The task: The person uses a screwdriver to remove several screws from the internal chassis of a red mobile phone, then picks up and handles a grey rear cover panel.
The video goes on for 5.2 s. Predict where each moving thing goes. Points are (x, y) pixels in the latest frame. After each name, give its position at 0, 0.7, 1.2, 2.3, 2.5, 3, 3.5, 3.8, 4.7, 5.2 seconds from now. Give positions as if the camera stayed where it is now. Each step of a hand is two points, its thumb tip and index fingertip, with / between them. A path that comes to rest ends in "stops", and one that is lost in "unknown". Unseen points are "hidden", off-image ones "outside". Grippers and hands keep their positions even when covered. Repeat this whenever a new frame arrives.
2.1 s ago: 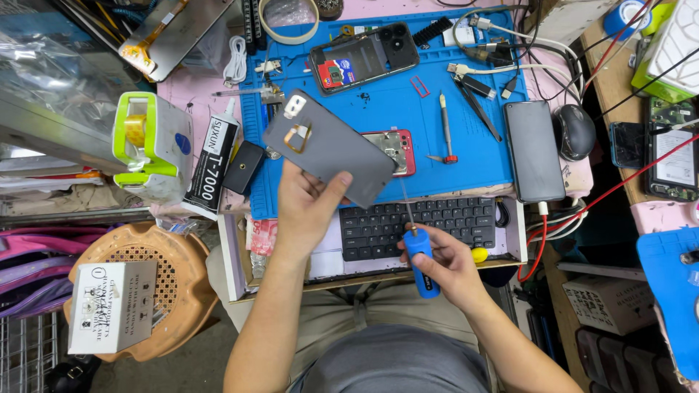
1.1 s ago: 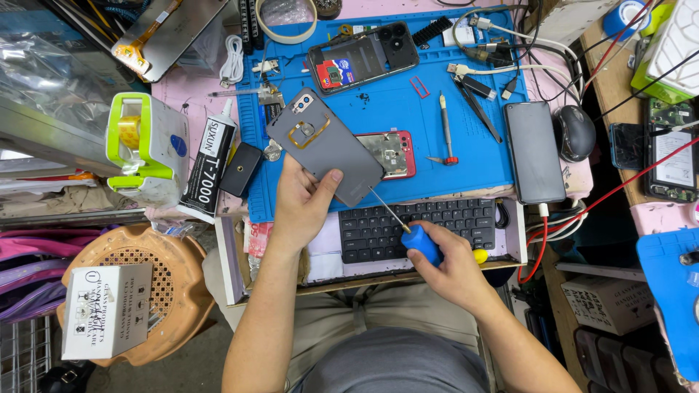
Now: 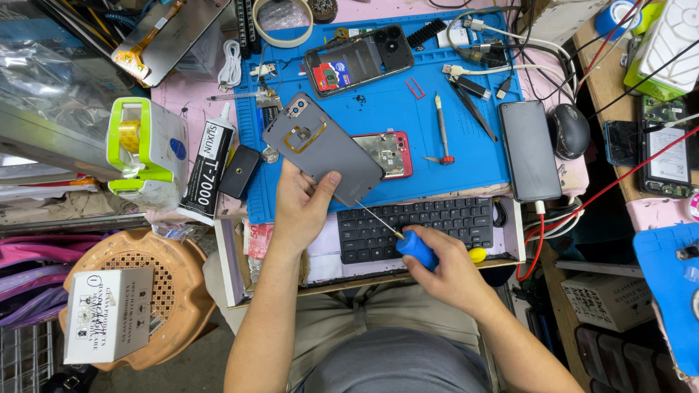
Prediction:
grey phone rear cover panel: (323, 150) (322, 150) (325, 151) (344, 162) (345, 162) (346, 165) (355, 173) (355, 173) (355, 174) (348, 170)
blue-handled electric screwdriver tool: (407, 241) (424, 226) (424, 228) (422, 246) (424, 246) (424, 237) (433, 218) (431, 222) (430, 235) (426, 239)
left hand: (336, 175)/(320, 144) (334, 173)/(318, 146) (335, 175)/(320, 143) (339, 177)/(318, 130) (339, 177)/(321, 130) (339, 176)/(323, 129) (343, 185)/(333, 139) (343, 186)/(335, 143) (342, 187)/(335, 146) (338, 183)/(325, 140)
right hand: (409, 256)/(411, 226) (423, 241)/(426, 213) (422, 245)/(425, 216) (424, 263)/(423, 233) (425, 263)/(424, 232) (424, 256)/(426, 223) (433, 235)/(438, 202) (432, 239)/(435, 207) (432, 252)/(431, 219) (429, 257)/(427, 224)

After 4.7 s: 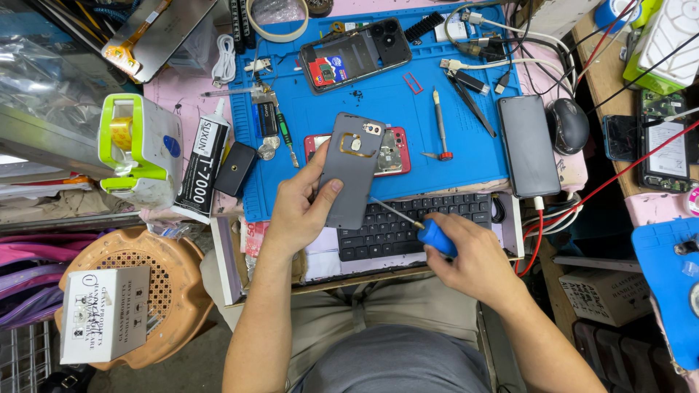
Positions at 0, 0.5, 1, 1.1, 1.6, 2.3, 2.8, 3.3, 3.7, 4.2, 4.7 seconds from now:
grey phone rear cover panel: (352, 170) (344, 167) (343, 164) (344, 165) (343, 165) (312, 147) (313, 149) (356, 163) (367, 176) stops
blue-handled electric screwdriver tool: (428, 231) (423, 235) (421, 239) (422, 239) (423, 238) (391, 239) (389, 246) (408, 223) (397, 216) (393, 220) (393, 221)
left hand: (339, 184)/(331, 142) (335, 180)/(321, 136) (334, 178)/(320, 134) (333, 178)/(320, 134) (333, 178)/(318, 135) (326, 168)/(295, 144) (326, 170)/(294, 148) (344, 195)/(332, 138) (347, 201)/(346, 155) stops
right hand: (429, 249)/(429, 215) (427, 253)/(425, 220) (425, 256)/(421, 224) (424, 255)/(422, 224) (428, 254)/(426, 221) (390, 255)/(391, 229) (388, 262)/(388, 234) (408, 239)/(411, 208) (395, 235)/(399, 203) stops

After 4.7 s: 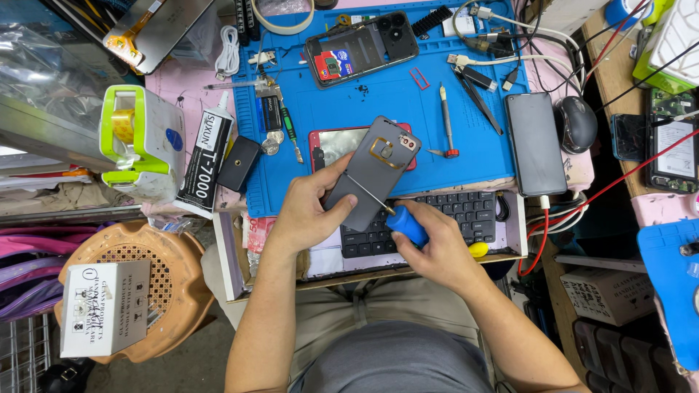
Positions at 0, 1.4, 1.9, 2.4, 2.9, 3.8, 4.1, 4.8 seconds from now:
grey phone rear cover panel: (372, 174) (376, 172) (323, 139) stops
blue-handled electric screwdriver tool: (398, 217) (436, 202) (415, 218) (428, 219) (424, 223) (413, 234) (412, 233) (402, 239)
left hand: (352, 200)/(354, 152) (346, 222)/(346, 157) (326, 165)/(333, 158) stops
right hand: (397, 235)/(400, 202) (440, 212)/(424, 188) (409, 234)/(413, 202) (424, 235)/(433, 204) (421, 239)/(427, 210) (412, 249)/(416, 218) (412, 248)/(416, 217) (404, 255)/(405, 222)

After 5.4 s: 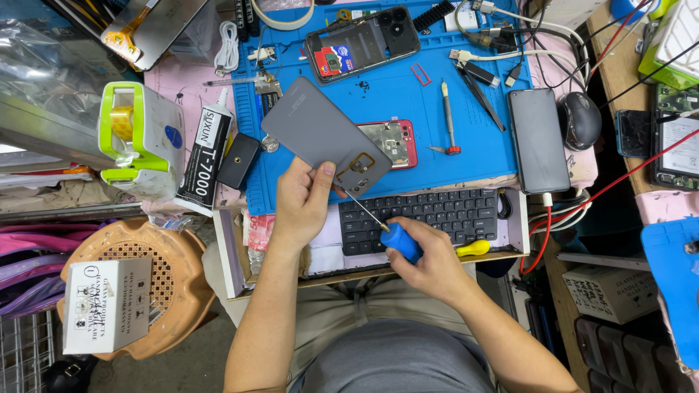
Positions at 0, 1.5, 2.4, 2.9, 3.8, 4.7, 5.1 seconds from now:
grey phone rear cover panel: (327, 136) (323, 136) (324, 136) (327, 143) (339, 154) stops
blue-handled electric screwdriver tool: (392, 235) (402, 237) (395, 236) (419, 223) (423, 229) (424, 231) (422, 236)
left hand: (331, 165)/(337, 158) (319, 157)/(332, 157) (322, 158)/(332, 158) (321, 164)/(332, 161) (325, 158)/(328, 149) stops
right hand: (392, 251)/(392, 221) (400, 255)/(403, 223) (393, 251)/(395, 221) (416, 239)/(420, 209) (421, 247)/(423, 215) (424, 248)/(425, 216) (424, 251)/(424, 221)

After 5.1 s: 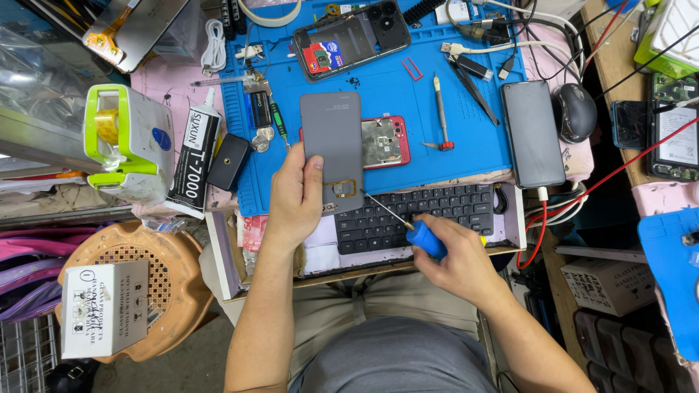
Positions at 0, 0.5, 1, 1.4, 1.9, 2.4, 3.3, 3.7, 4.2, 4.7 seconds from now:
grey phone rear cover panel: (332, 153) (329, 151) (318, 142) (320, 141) (324, 141) (330, 147) (332, 148) (331, 146) (318, 137) (315, 134)
blue-handled electric screwdriver tool: (417, 233) (416, 240) (399, 234) (403, 232) (405, 229) (403, 238) (401, 235) (408, 227) (395, 238) (391, 240)
left hand: (319, 159)/(321, 151) (315, 156)/(318, 145) (319, 158)/(312, 144) (321, 157)/(311, 143) (322, 157)/(315, 144) (322, 154)/(320, 137) (326, 157)/(323, 144) (323, 156)/(321, 140) (323, 156)/(316, 141) (327, 158)/(311, 135)
right hand: (419, 248)/(419, 217) (417, 258)/(418, 226) (397, 248)/(399, 225) (400, 245)/(402, 222) (402, 245)/(404, 220) (401, 254)/(402, 229) (400, 249)/(401, 225) (404, 243)/(405, 219) (393, 253)/(393, 228) (389, 254)/(391, 229)

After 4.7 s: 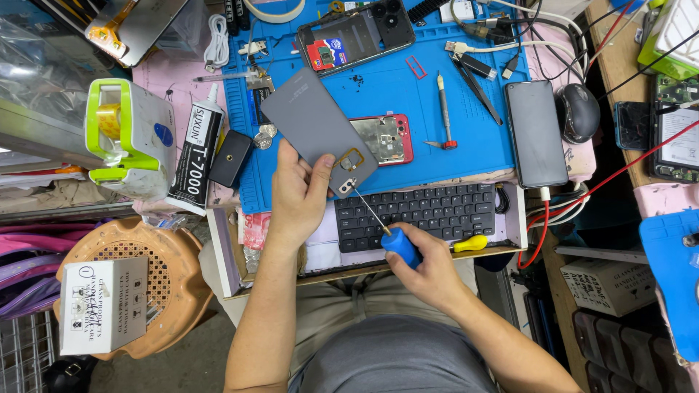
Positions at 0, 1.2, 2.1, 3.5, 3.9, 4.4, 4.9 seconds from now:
grey phone rear cover panel: (319, 132) (327, 127) (357, 131) (355, 134) (356, 134) (362, 154) (364, 151)
blue-handled electric screwdriver tool: (393, 239) (400, 231) (415, 231) (420, 228) (419, 227) (434, 217) (437, 220)
left hand: (330, 156)/(315, 133) (352, 178)/(310, 122) (344, 183)/(328, 121) (343, 186)/(323, 115) (345, 179)/(327, 121) (320, 166)/(335, 138) (319, 159)/(330, 134)
right hand: (391, 253)/(393, 228) (397, 247)/(401, 220) (411, 245)/(417, 219) (415, 243)/(422, 213) (416, 242)/(415, 218) (428, 231)/(437, 202) (430, 233)/(439, 206)

